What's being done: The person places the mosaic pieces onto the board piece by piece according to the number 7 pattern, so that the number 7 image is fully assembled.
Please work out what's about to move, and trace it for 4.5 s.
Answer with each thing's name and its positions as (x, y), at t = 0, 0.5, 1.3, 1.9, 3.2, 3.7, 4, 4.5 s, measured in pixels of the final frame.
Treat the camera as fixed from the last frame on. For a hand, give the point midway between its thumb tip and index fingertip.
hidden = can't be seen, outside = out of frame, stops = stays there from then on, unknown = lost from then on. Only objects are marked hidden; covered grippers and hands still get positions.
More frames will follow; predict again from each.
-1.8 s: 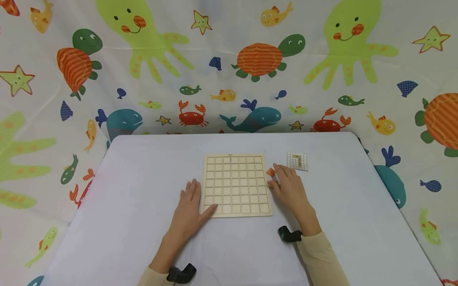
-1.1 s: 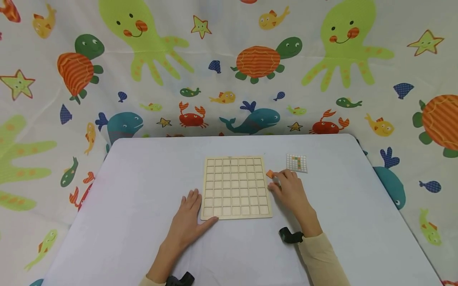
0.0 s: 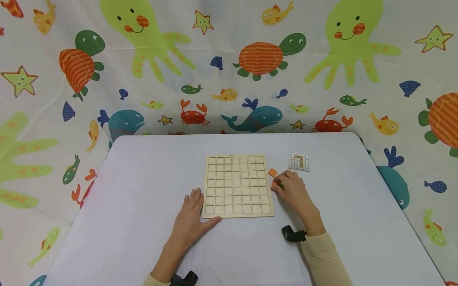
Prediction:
orange square mosaic tile: (276, 180) (276, 180) (275, 181) (276, 177) (259, 170) (247, 166) (241, 164) (235, 165)
right hand: (270, 186) (271, 187) (270, 185) (270, 182) (255, 171) (244, 166) (238, 164) (231, 164)

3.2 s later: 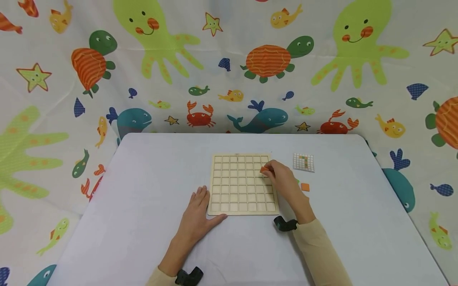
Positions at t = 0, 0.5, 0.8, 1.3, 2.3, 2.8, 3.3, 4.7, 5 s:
orange square mosaic tile: (264, 170) (253, 165) (246, 164) (240, 164) (233, 165) stops
right hand: (260, 171) (249, 165) (243, 164) (236, 163) (230, 165) (230, 166) (229, 165) (231, 167) (232, 168)

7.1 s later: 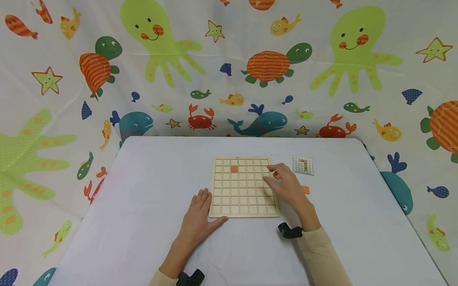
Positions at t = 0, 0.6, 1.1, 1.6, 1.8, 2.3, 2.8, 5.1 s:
right hand: (262, 174) (274, 175) (280, 177) (281, 179) (282, 180) (289, 181) (293, 183) (292, 184)

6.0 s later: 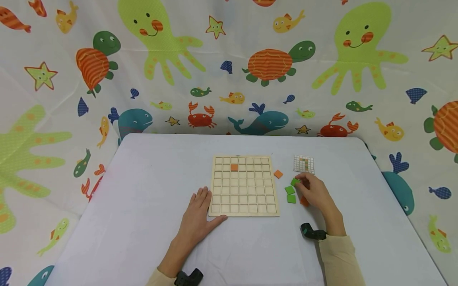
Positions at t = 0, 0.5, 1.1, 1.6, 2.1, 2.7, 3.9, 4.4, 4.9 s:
green square mosaic tile: (295, 182) (295, 179) (293, 178) (288, 176) (279, 171) (269, 169) (250, 166) (245, 165) (244, 165)
right hand: (294, 182) (294, 178) (293, 178) (288, 176) (279, 171) (267, 169) (247, 165) (242, 164) (240, 163)

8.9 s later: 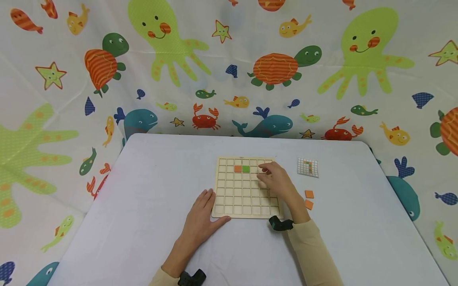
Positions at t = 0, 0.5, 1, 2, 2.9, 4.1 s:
right hand: (255, 171) (260, 171) (267, 169) (276, 171) (278, 176) (279, 178)

